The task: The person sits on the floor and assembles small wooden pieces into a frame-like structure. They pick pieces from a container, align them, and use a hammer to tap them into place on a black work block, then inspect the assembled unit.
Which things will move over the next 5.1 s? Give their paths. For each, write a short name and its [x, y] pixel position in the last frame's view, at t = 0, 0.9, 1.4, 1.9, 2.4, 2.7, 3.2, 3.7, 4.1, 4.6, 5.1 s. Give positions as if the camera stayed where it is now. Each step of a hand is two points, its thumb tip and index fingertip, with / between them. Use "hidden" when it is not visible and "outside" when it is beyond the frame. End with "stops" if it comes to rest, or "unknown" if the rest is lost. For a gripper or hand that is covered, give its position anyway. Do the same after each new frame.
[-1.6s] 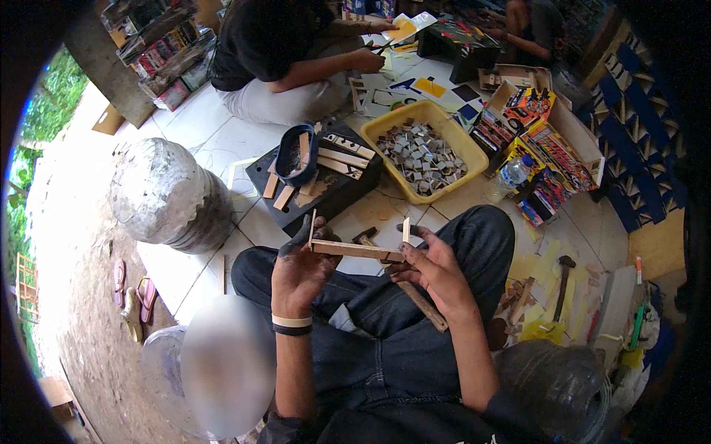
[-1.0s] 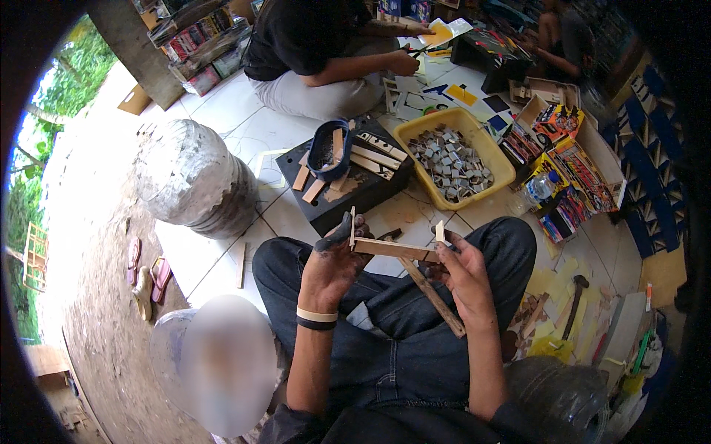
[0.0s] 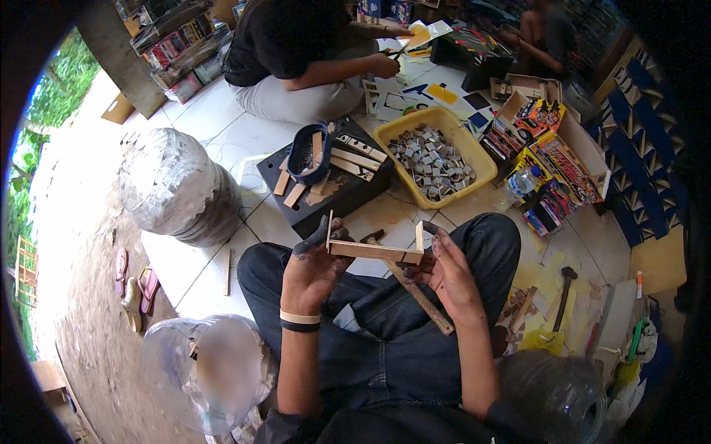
small U-shaped wooden frame: [375, 252] [392, 247] [398, 246] [398, 244] [397, 237] [392, 237] [394, 238] [398, 236] [406, 234] [401, 231] [368, 218]
left hand: [319, 227]/[332, 220] [336, 225]/[348, 222] [343, 228]/[352, 224] [344, 225]/[355, 220] [344, 223]/[361, 217] [338, 224]/[352, 219] [343, 226]/[356, 213] [349, 224]/[367, 212] [377, 237]/[398, 219] [396, 233]/[409, 224] [332, 203]/[351, 192]
right hand: [438, 238]/[422, 226] [415, 254]/[417, 245] [422, 251]/[425, 245] [422, 251]/[425, 243] [426, 250]/[439, 221] [441, 238]/[441, 217] [438, 238]/[434, 225] [440, 239]/[433, 227] [434, 239]/[429, 227] [415, 251]/[416, 234] [419, 253]/[417, 235]

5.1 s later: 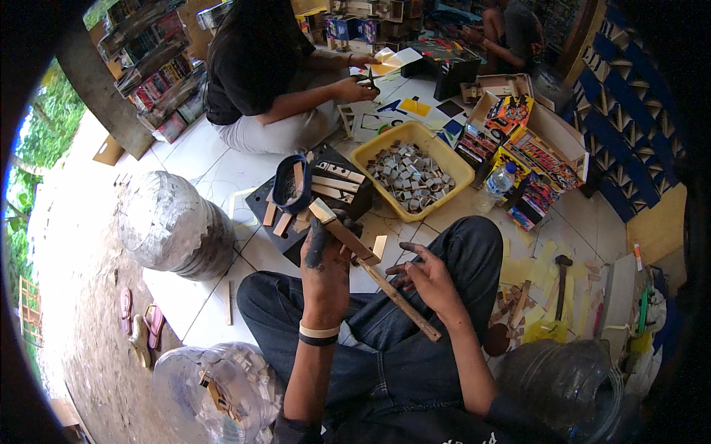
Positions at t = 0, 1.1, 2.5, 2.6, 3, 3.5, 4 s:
small U-shaped wooden frame: [349, 238] [350, 244] [354, 290] [355, 289] [361, 281] [356, 281] [392, 271]
left hand: [314, 228]/[330, 216] [314, 232]/[327, 218] [369, 257]/[377, 264] [371, 258]/[379, 264] [378, 252]/[382, 252] [375, 250]/[380, 257] [404, 246]/[411, 244]
right hand: [405, 264]/[402, 247] [405, 267]/[397, 253] [390, 260]/[372, 238] [391, 260]/[373, 238] [393, 252]/[382, 230] [392, 249]/[381, 229] [406, 232]/[405, 219]

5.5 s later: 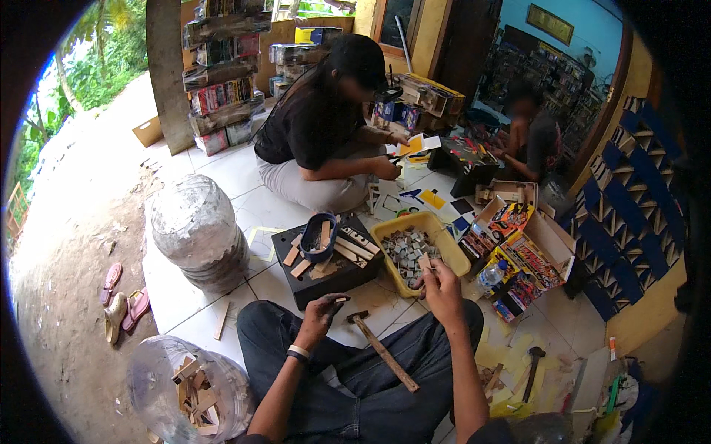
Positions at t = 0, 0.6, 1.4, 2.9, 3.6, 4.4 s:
small U-shaped wooden frame: [427, 268] [391, 279] [349, 315] [334, 312] [338, 318] [341, 318]
hammer with light wooden handle: [382, 350] [382, 350] [382, 350] [378, 336] [399, 331] [402, 342]
left hand: [342, 305]/[346, 298] [338, 312]/[337, 301] [349, 313]/[356, 306] [339, 310]/[346, 304] [347, 316]/[349, 311] [347, 320]/[350, 308]
right hand: [426, 269]/[421, 273] [389, 280]/[385, 280] [350, 322]/[349, 320] [382, 356]/[377, 321] [393, 354]/[396, 320] [398, 360]/[396, 325]

